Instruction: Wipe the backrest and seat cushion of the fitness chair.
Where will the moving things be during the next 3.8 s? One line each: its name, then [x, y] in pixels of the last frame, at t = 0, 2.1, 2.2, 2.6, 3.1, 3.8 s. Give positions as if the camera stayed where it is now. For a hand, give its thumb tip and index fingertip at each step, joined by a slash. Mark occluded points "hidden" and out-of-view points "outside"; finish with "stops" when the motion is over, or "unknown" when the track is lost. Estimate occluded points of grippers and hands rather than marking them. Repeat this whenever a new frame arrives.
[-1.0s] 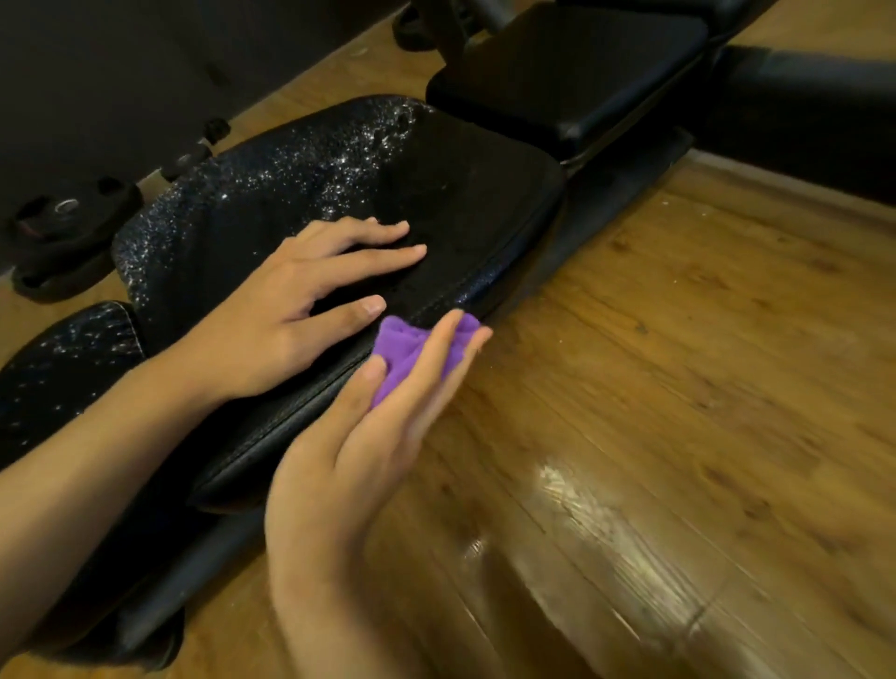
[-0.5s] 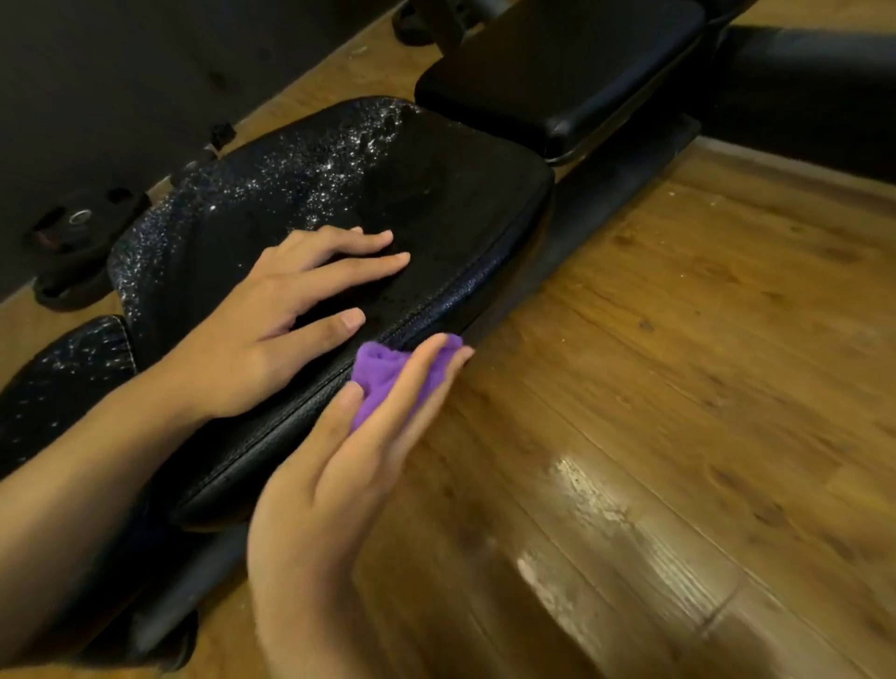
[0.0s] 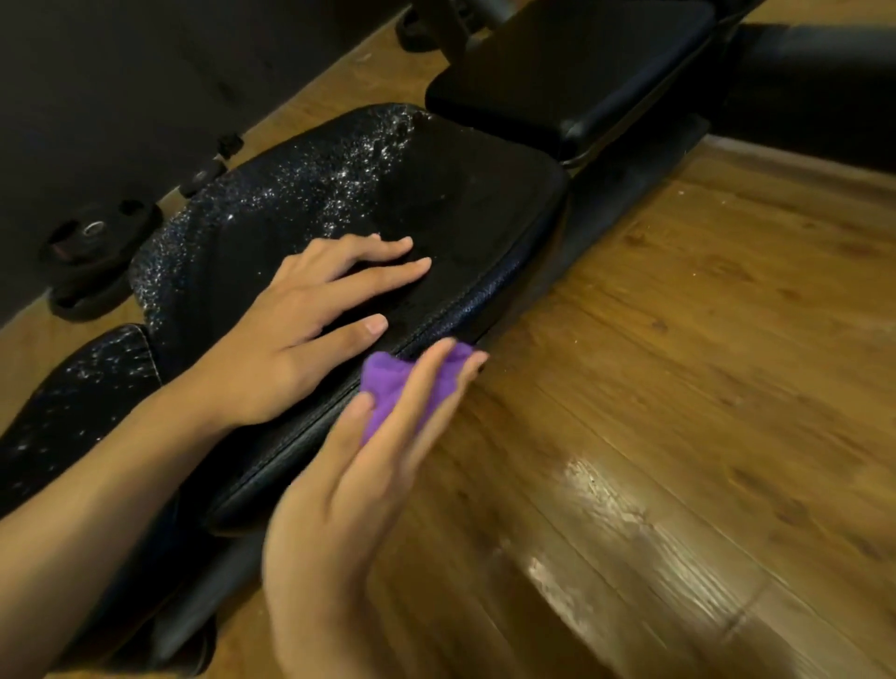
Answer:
purple cleaning cloth: [409, 384] [521, 257] [456, 339] [560, 202] [546, 253] [486, 300]
right hand: [419, 344]/[482, 292] [492, 279]/[552, 239] [434, 324]/[504, 283] [547, 210]/[581, 182] [516, 251]/[563, 212] [465, 291]/[521, 242]

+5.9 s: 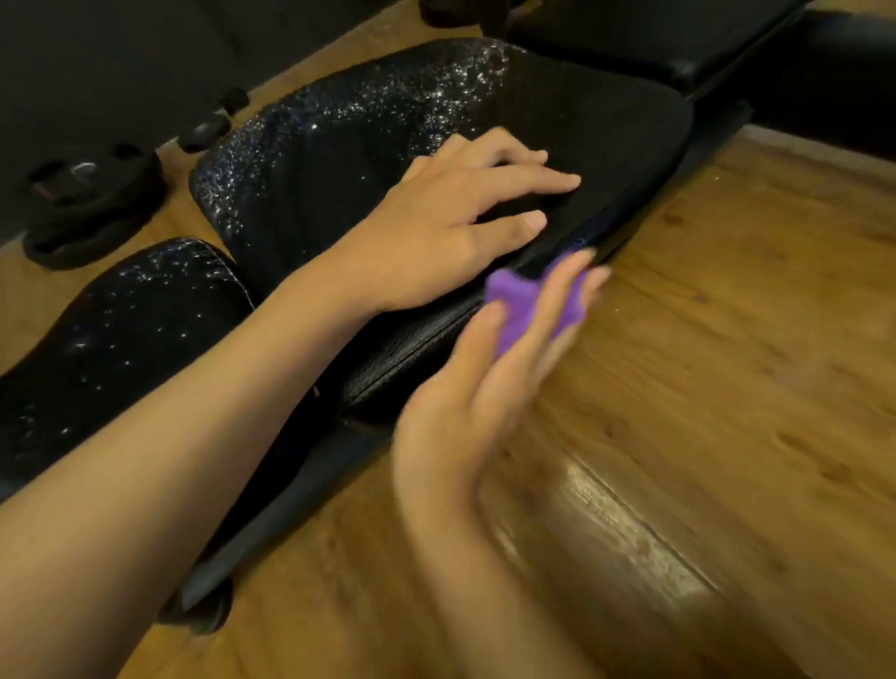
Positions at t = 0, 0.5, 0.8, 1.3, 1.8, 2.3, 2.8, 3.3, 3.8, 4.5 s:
purple cleaning cloth: [557, 265] [579, 250] [672, 180] [669, 187] [612, 238] [498, 327] [483, 343] [646, 214] [630, 104] [594, 78]
left hand: [541, 207]/[573, 175] [544, 208]/[569, 181] [540, 204]/[568, 176] [542, 210]/[559, 175] [547, 203]/[568, 167] [549, 203]/[562, 173] [542, 213]/[562, 178] [548, 225]/[564, 172] [559, 233]/[556, 179] [560, 215]/[566, 148]

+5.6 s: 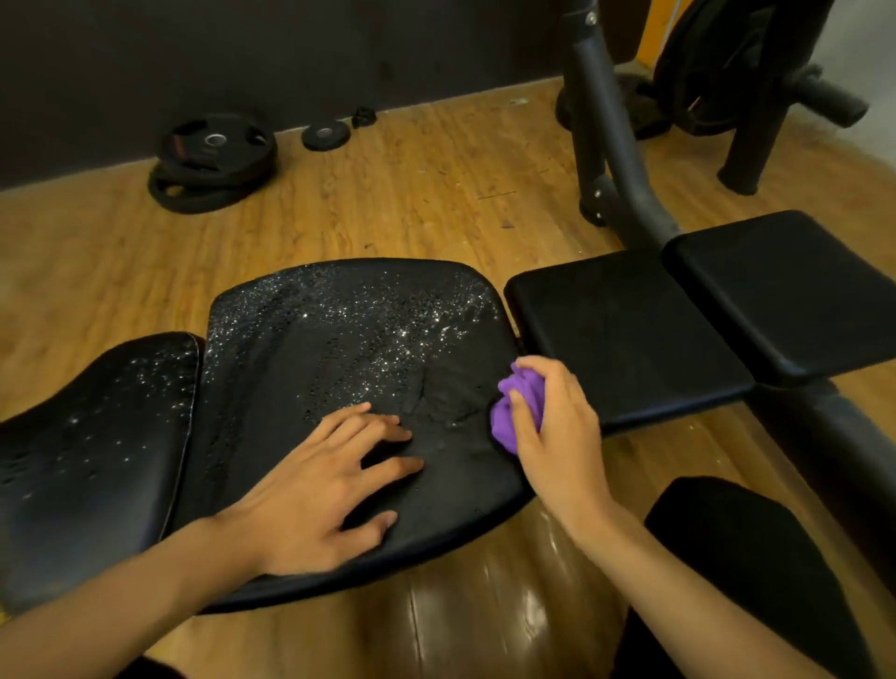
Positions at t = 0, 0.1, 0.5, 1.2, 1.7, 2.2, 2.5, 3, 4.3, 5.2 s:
purple cleaning cloth: [518, 407] [517, 421] [478, 335] [485, 321] [472, 318] [502, 359] [480, 293] [475, 282] [508, 392] [459, 279]
left hand: [396, 511]/[421, 456] [422, 494]/[441, 425] [432, 474]/[427, 393] [430, 477]/[426, 397] [429, 478]/[425, 398] [431, 473]/[427, 395] stops
right hand: [518, 388]/[516, 363] [525, 412]/[514, 380] [475, 322]/[496, 283] [484, 324]/[505, 289] [470, 327]/[491, 285] [486, 372]/[511, 326] [466, 305]/[483, 264] [463, 295]/[475, 257] [490, 402]/[495, 347] [448, 292]/[456, 258]

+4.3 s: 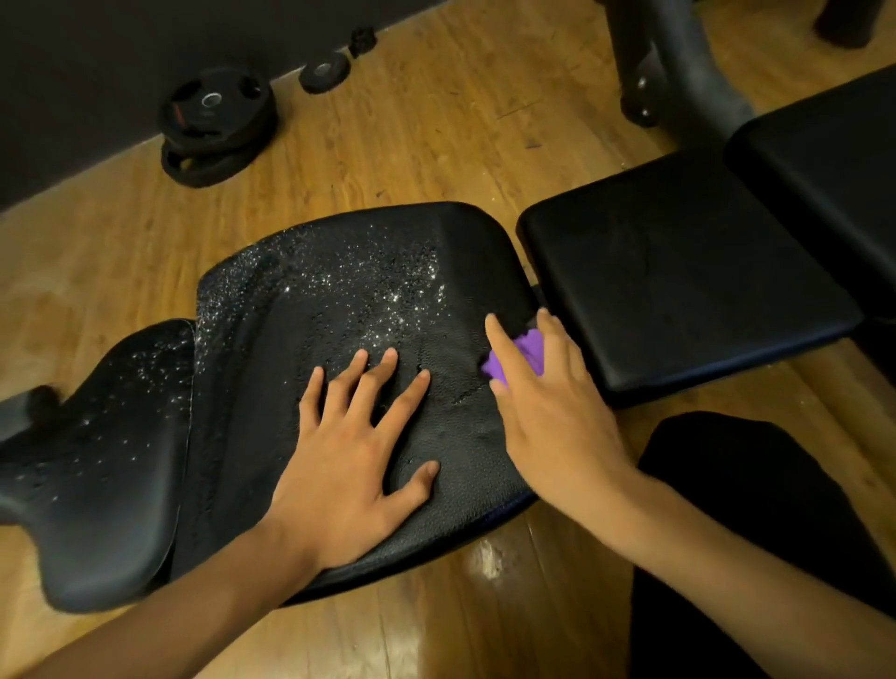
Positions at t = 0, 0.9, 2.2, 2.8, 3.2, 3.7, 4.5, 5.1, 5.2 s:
purple cleaning cloth: [515, 358] [454, 222] [523, 376] [494, 283] [514, 346] [481, 300] [504, 289] [479, 266] [465, 235]
right hand: [494, 372]/[496, 304] [441, 240]/[448, 195] [507, 411]/[495, 345] [479, 298]/[475, 248] [496, 374]/[486, 313] [461, 328]/[459, 276] [482, 307]/[494, 249] [457, 286]/[469, 232] [446, 254]/[457, 206]

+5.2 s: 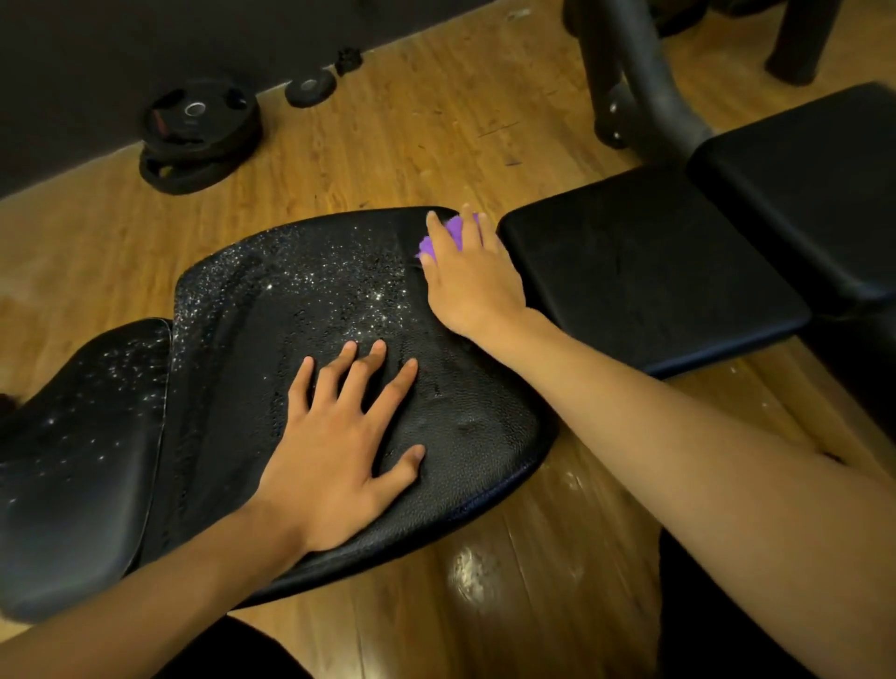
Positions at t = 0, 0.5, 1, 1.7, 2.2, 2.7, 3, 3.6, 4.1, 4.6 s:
purple cleaning cloth: [448, 238] [439, 236] [449, 275] [440, 238] [433, 245] [453, 249] [496, 358] [493, 367] [506, 393] [487, 325]
right hand: [430, 255]/[440, 210] [416, 244]/[440, 206] [408, 284]/[436, 237] [420, 235]/[463, 186] [392, 260]/[444, 197] [429, 256]/[459, 207] [463, 372]/[490, 293] [463, 376]/[483, 315] [476, 417]/[490, 349] [461, 343]/[475, 281]

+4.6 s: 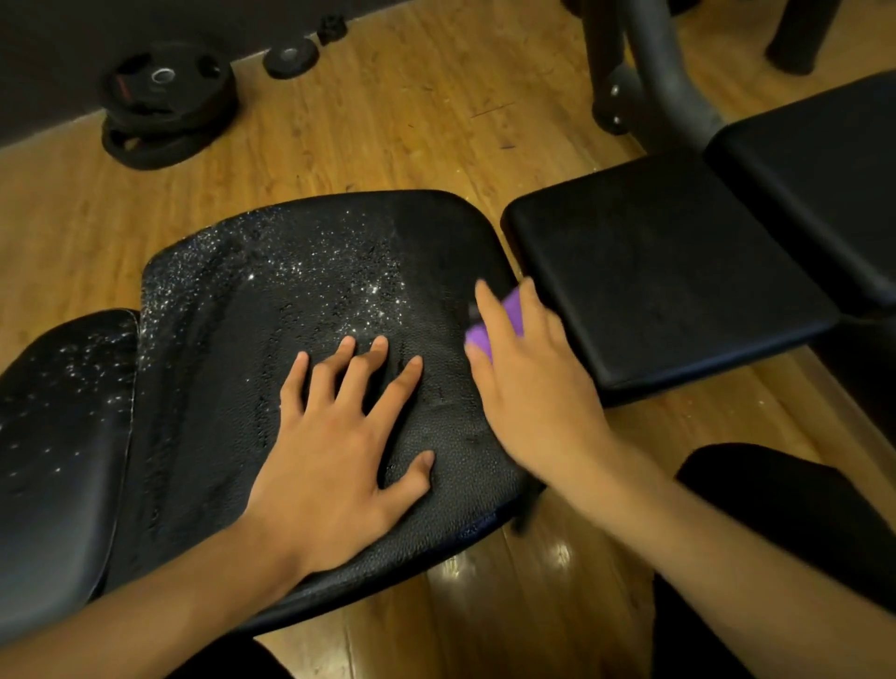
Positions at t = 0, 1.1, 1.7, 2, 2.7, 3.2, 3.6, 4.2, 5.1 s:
purple cleaning cloth: [497, 322] [460, 381] [447, 345] [439, 274] [426, 293] [424, 244] [459, 406] [462, 385] [397, 182]
left hand: [430, 452]/[411, 367] [379, 445]/[357, 385] [307, 459]/[299, 378] [307, 455]/[302, 373] [307, 455]/[301, 373] [304, 455]/[300, 370] [305, 456]/[302, 373] [310, 450]/[302, 372] [310, 443]/[301, 366]
right hand: [468, 342]/[483, 273] [426, 408]/[431, 328] [419, 363]/[414, 307] [405, 278]/[397, 233] [397, 318]/[406, 268] [404, 266]/[407, 224] [422, 436]/[427, 362] [441, 410]/[436, 338] [375, 196]/[379, 165]

